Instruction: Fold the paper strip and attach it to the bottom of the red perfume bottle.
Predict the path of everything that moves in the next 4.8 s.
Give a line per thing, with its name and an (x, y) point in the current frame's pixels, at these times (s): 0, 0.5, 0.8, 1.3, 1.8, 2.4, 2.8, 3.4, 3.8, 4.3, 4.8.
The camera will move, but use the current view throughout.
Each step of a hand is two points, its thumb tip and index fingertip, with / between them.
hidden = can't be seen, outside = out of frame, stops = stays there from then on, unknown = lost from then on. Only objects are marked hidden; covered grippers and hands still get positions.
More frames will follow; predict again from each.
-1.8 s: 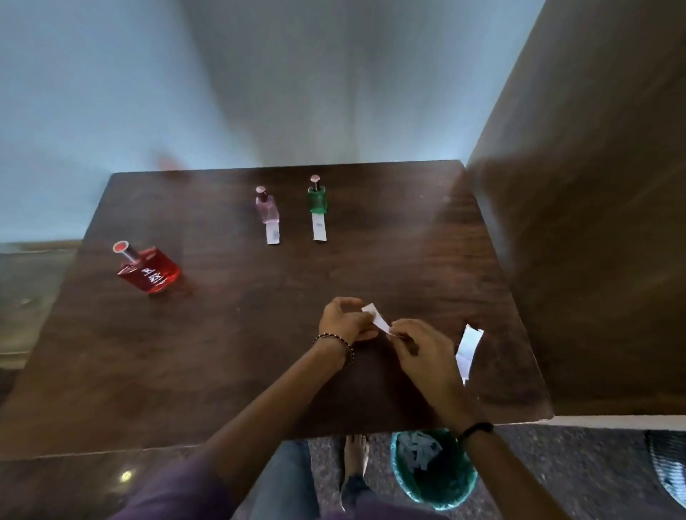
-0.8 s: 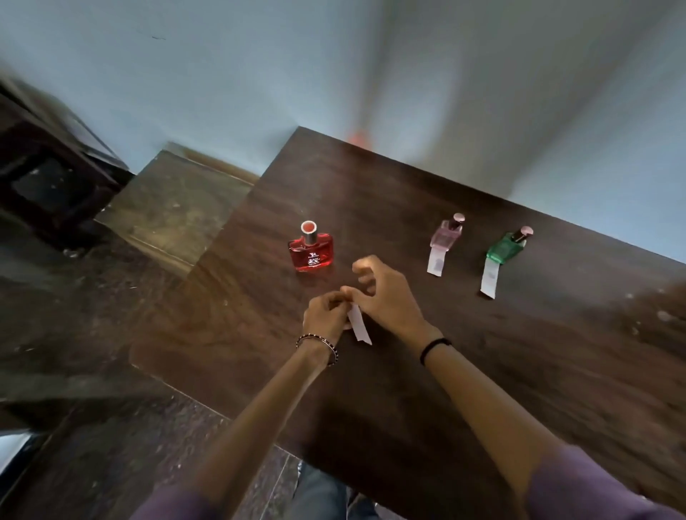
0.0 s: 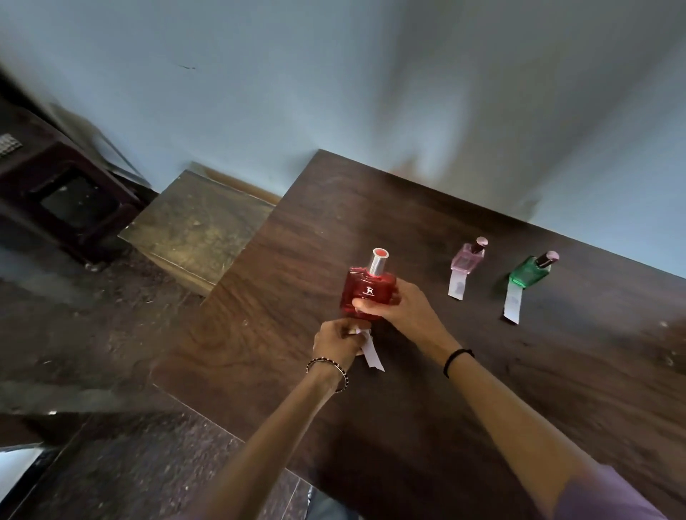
red perfume bottle: (368, 293) (489, 409) (531, 452) (564, 458) (579, 468) (578, 452) (588, 502) outside (652, 513) (623, 468) (614, 468)
silver perfume cap: (378, 261) (498, 359) (551, 404) (587, 419) (609, 424) (600, 412) (587, 394) (595, 403) (611, 410) (620, 405) (624, 411)
white paper strip: (371, 352) (448, 370) hidden hidden hidden hidden (566, 417) (574, 427) (592, 435) (602, 422) (604, 425)
left hand: (362, 338)/(370, 327) (442, 351)/(457, 352) (549, 385)/(526, 403) (598, 408)/(573, 424) (616, 405)/(594, 422) (610, 391)/(587, 422) (598, 372)/(580, 388) (609, 384)/(581, 390) (625, 389)/(595, 399) (634, 388)/(599, 401) (638, 393)/(602, 405)
right hand: (355, 306)/(360, 282) (475, 419)/(471, 377) (519, 462)/(509, 419) (538, 462)/(553, 432) (562, 471)/(573, 431) (557, 455)/(595, 427) (574, 504)/(575, 460) outside/(616, 447) (623, 500)/(659, 440) (589, 468)/(640, 417) (583, 467)/(633, 418)

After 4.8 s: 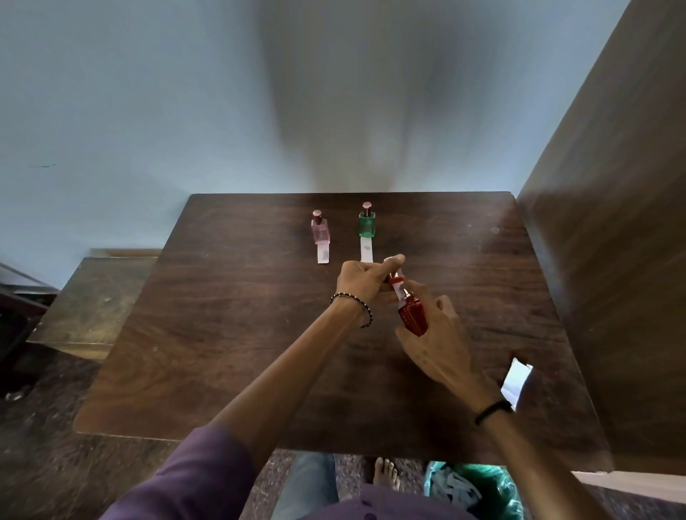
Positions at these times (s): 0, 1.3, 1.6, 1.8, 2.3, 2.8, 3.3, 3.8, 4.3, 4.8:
red perfume bottle: (413, 315) (426, 334) (429, 325) (429, 324) (425, 326) (427, 317) (427, 305) (422, 271) (421, 233) (422, 216)
silver perfume cap: (394, 273) (411, 280) (417, 277) (420, 276) (418, 276) (421, 266) (421, 259) (419, 228) (429, 201) (429, 191)
white paper strip: (400, 292) hidden hidden hidden hidden hidden hidden (397, 278) (404, 266) (414, 249)
left hand: (403, 260)/(398, 281) (415, 264)/(414, 282) (422, 265)/(416, 293) (427, 264)/(412, 296) (422, 271)/(422, 290) (427, 263)/(430, 284) (406, 263)/(414, 272) (392, 273)/(401, 258) (402, 257)/(395, 253) (410, 242)/(404, 241)
right hand: (393, 323)/(407, 277) (417, 307)/(413, 317) (416, 302)/(417, 311) (411, 306)/(430, 304) (408, 309)/(433, 304) (411, 297)/(433, 294) (412, 288)/(431, 282) (412, 262)/(424, 252) (413, 230)/(427, 219) (417, 216)/(426, 205)

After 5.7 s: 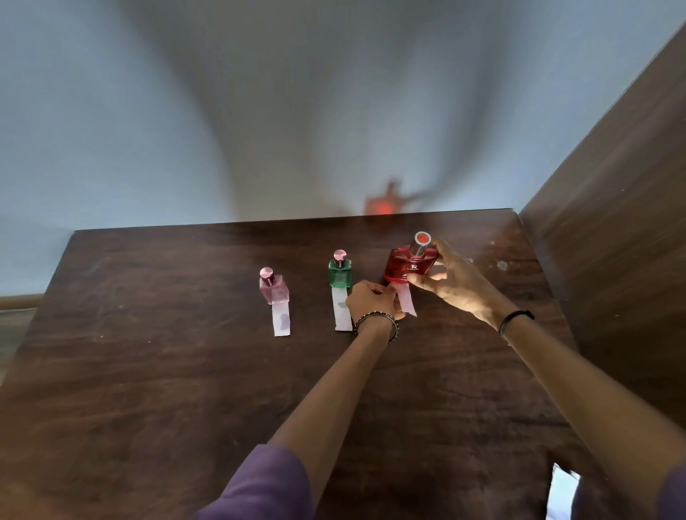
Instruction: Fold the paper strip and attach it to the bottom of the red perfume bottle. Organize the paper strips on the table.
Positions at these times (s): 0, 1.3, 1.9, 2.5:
left hand: (393, 289)/(388, 292) (438, 443)/(438, 431) (513, 516)/(527, 487) outside/(550, 498)
right hand: (408, 280)/(414, 250) (441, 445)/(450, 413) outside outside/(555, 515)

